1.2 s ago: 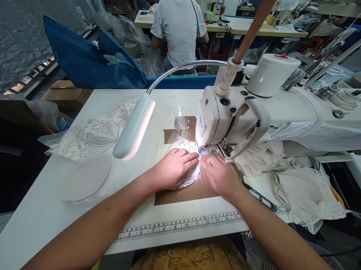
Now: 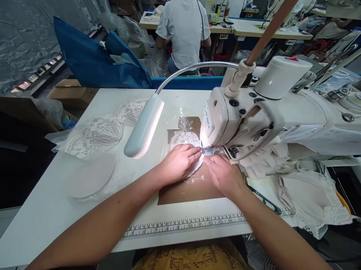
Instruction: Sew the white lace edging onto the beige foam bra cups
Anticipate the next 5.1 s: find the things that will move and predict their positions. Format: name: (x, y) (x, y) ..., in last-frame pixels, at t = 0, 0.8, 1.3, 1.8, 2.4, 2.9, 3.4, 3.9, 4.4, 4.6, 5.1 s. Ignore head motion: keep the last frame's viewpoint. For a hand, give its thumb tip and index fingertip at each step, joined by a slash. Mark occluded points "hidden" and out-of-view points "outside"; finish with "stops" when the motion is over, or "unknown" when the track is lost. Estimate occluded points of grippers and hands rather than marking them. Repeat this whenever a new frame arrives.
beige foam bra cup with white lace: (186, 154) (185, 151) (185, 152) (185, 152) (185, 152) (185, 151) (183, 151) (183, 144) (178, 137) (178, 143) (170, 135)
beige foam bra cup with white lace: (92, 176) (92, 176) (92, 176) (92, 176) (92, 176) (92, 176) (92, 176) (92, 176) (92, 176) (92, 176) (88, 197)
left hand: (198, 161)/(203, 155) (196, 169)/(204, 165) (199, 169)/(204, 162) (199, 169)/(204, 162) (199, 164)/(201, 154) (198, 167)/(202, 166) (199, 167)/(202, 163) (197, 159)/(201, 153) (188, 149)/(192, 141) (184, 151)/(183, 136) (79, 195)/(73, 202)

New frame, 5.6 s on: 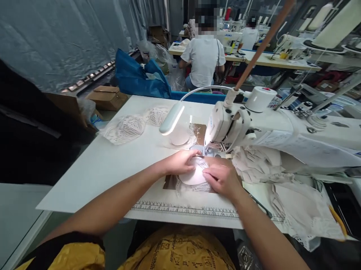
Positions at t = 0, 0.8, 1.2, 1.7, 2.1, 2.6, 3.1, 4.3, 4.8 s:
beige foam bra cup with white lace: (193, 175) (200, 176) (194, 176) (191, 173) (190, 172) (190, 169) (190, 169) (188, 164) (190, 164)
left hand: (194, 165)/(201, 156) (202, 165)/(202, 164) (199, 166)/(205, 155) (195, 163)/(206, 154) (195, 162)/(206, 154) (202, 166)/(205, 163) (204, 164)/(204, 164) (201, 159)/(204, 161) (201, 159)/(204, 158)
right hand: (207, 172)/(204, 175) (209, 166)/(206, 164) (208, 166)/(206, 159) (207, 165)/(207, 160) (208, 164)/(206, 159) (214, 164)/(208, 160) (214, 166)/(206, 163) (214, 167)/(204, 158) (213, 163)/(206, 156)

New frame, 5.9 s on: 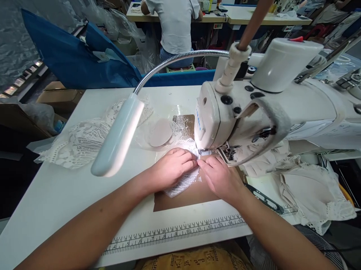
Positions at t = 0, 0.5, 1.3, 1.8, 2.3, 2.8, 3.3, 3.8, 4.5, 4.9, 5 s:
beige foam bra cup with white lace: (180, 169) (182, 168) (180, 156) stops
left hand: (188, 168)/(197, 166) (189, 168)/(199, 164) (188, 159)/(196, 153) (191, 164)/(186, 168) (190, 165)/(185, 170) (190, 177)/(200, 166) (193, 176)/(200, 161) (185, 174)/(197, 169) (187, 175)/(198, 174) (190, 176)/(199, 172) (191, 174)/(200, 168)
right hand: (209, 169)/(198, 160) (211, 167)/(201, 161) (212, 168)/(200, 157) (214, 168)/(201, 158) (213, 168)/(200, 159) (212, 171)/(200, 163) (212, 167)/(201, 158) (213, 175)/(199, 173) (215, 176)/(201, 177) (212, 177)/(200, 176) (211, 178)/(200, 176)

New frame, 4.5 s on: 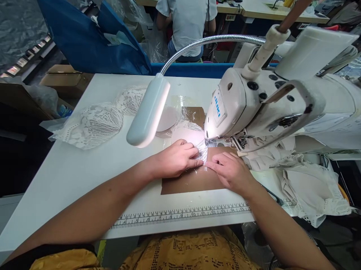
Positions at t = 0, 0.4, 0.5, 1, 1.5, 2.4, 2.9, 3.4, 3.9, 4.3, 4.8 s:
beige foam bra cup with white lace: (189, 144) (189, 144) (188, 144) (189, 143) (188, 140) (184, 138) (191, 159) (193, 159) (193, 159) (192, 154) (188, 148)
left hand: (194, 163)/(204, 163) (197, 164)/(205, 162) (198, 162)/(206, 157) (199, 159)/(205, 152) (197, 156)/(206, 149) (196, 150)/(203, 142) (203, 165)/(205, 156) (202, 165)/(206, 155) (201, 163)/(203, 158) (201, 161)/(206, 154) (197, 158)/(205, 153)
right hand: (220, 167)/(206, 166) (218, 167)/(206, 165) (217, 168)/(206, 166) (216, 168)/(206, 166) (219, 161)/(207, 157) (220, 159)/(207, 150) (224, 159)/(213, 152) (221, 170)/(213, 171) (220, 170)/(215, 174) (219, 168)/(212, 170) (219, 166)/(209, 162)

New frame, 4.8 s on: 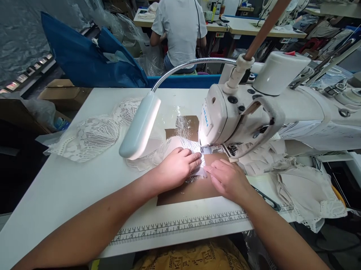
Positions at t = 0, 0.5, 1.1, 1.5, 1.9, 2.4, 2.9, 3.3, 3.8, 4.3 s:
beige foam bra cup with white lace: (184, 157) (180, 148) (178, 148) (185, 188) (185, 187) (182, 208) (184, 211) (184, 215) (185, 218) (194, 218)
black thread snips: (267, 200) (267, 200) (267, 200) (248, 189) (256, 189) (219, 172) (204, 174) (204, 177) (203, 175) (214, 173)
left hand: (193, 166)/(201, 161) (190, 156)/(198, 150) (191, 154)/(193, 142) (193, 201)/(201, 194) (184, 166)/(185, 147) (191, 178)/(189, 179) unknown
right hand: (215, 173)/(205, 170) (211, 165)/(201, 157) (219, 171)/(211, 163) (259, 197)/(246, 185) (261, 198)/(250, 188) (211, 178)/(202, 167) (198, 182)/(192, 176) (198, 184)/(192, 180) (195, 183)/(192, 173) (208, 183)/(208, 185)

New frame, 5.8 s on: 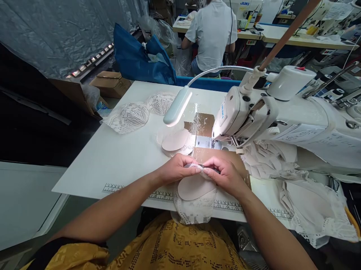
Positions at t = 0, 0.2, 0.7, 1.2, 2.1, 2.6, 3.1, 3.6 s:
beige foam bra cup with white lace: (176, 140) (176, 140) (178, 162) (178, 170) (180, 179) (180, 180) (179, 178) (181, 176)
beige foam bra cup with white lace: (196, 191) (195, 190) (215, 189) (210, 190) stops
black thread snips: (210, 169) (220, 166) (220, 172) (204, 160) (204, 163) (207, 166) (205, 160) (206, 158)
left hand: (202, 171)/(202, 174) (195, 163)/(190, 165) (187, 148)/(181, 151) (188, 161)/(195, 148) (198, 166)/(194, 169) (178, 168)/(182, 166) (192, 163)/(194, 158) (196, 161)/(192, 166)
right hand: (205, 169)/(203, 168) (208, 168)/(207, 159) (217, 174)/(215, 176) (197, 161)/(201, 168) (198, 164)/(197, 164) (198, 166)/(199, 171) (196, 161)/(197, 165) (203, 160)/(199, 157)

